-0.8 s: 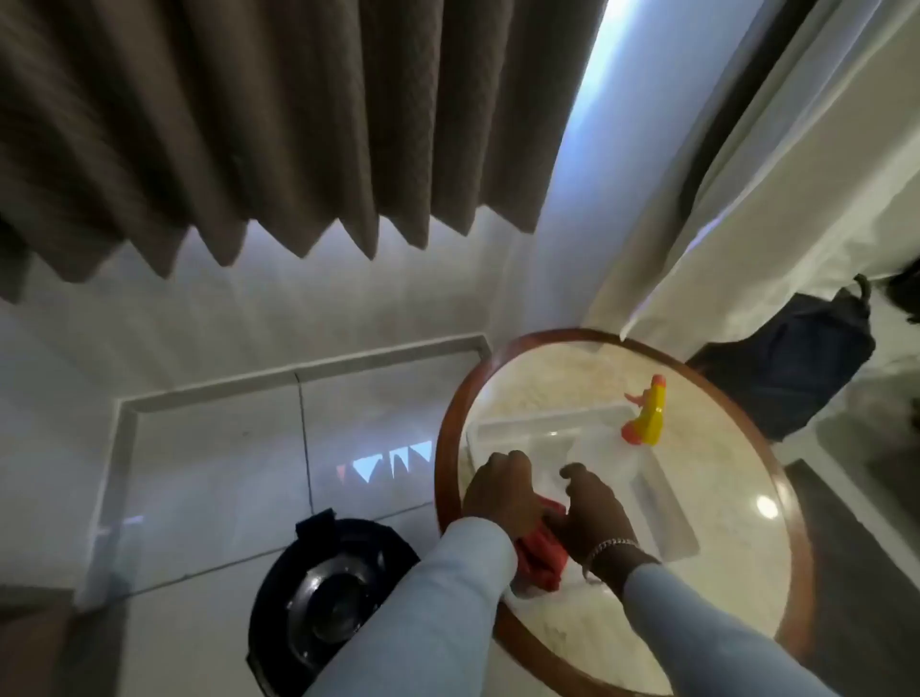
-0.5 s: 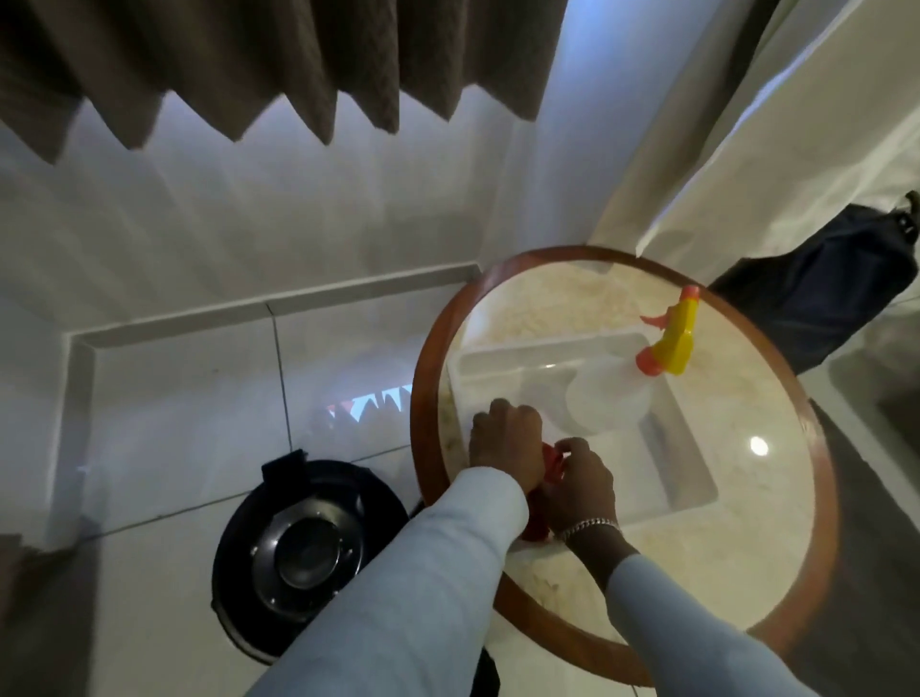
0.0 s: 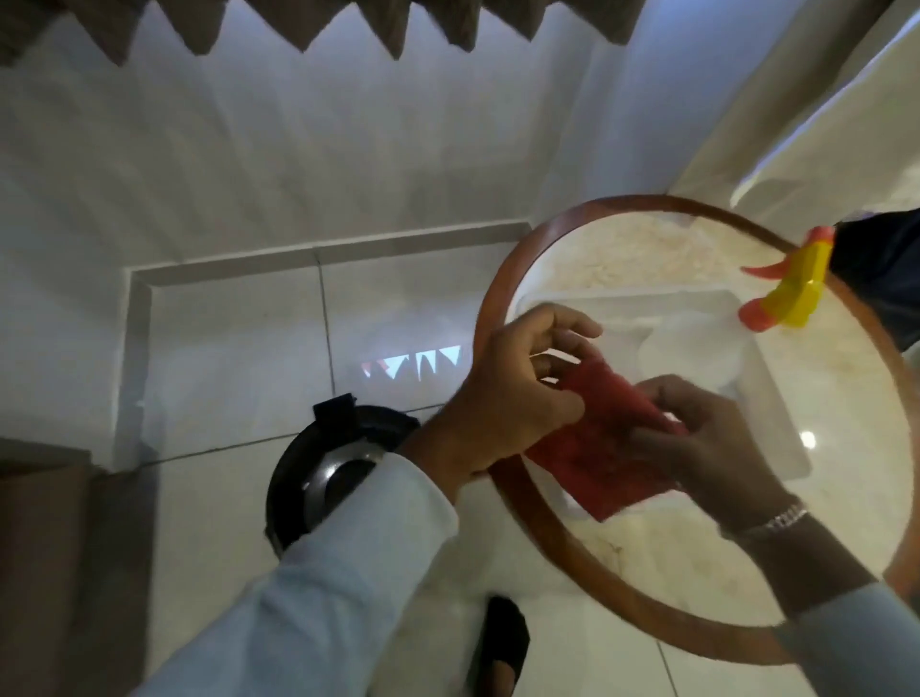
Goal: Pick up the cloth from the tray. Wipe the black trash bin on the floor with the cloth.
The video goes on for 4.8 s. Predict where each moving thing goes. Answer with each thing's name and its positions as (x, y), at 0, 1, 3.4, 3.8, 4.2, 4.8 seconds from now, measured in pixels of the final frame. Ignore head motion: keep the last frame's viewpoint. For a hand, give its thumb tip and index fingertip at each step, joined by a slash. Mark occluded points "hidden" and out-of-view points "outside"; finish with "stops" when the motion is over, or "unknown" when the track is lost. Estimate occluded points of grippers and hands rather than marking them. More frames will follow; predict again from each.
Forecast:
red cloth: (604, 438) (365, 468) (364, 560) (307, 450) (304, 478) (366, 513)
left hand: (580, 406)/(600, 341) (341, 553)/(313, 445) (334, 548)/(306, 442) (320, 571)/(275, 471) (318, 566)/(280, 466) (317, 566)/(295, 462)
right hand: (613, 441)/(618, 415) (343, 510)/(354, 462) (348, 562)/(379, 518) (316, 475)/(306, 432) (284, 536)/(283, 492) (355, 560)/(341, 531)

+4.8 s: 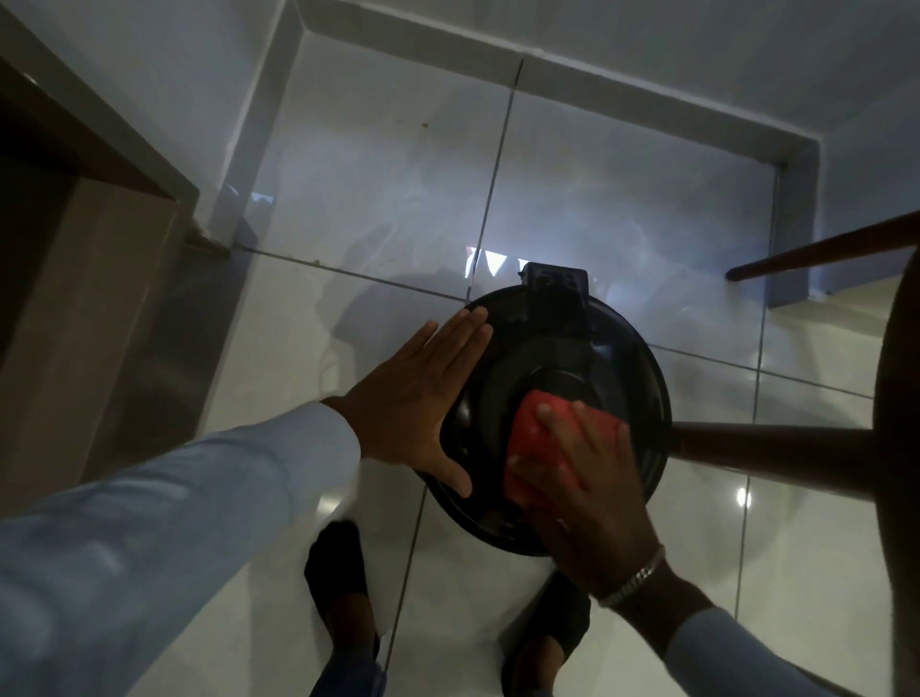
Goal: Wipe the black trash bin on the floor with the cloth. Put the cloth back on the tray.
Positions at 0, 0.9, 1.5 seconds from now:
red cloth: (558, 443) (802, 533) outside
left hand: (480, 486)/(488, 327) (841, 489)/(749, 453) outside
right hand: (517, 495)/(514, 450) (748, 584)/(849, 467) outside

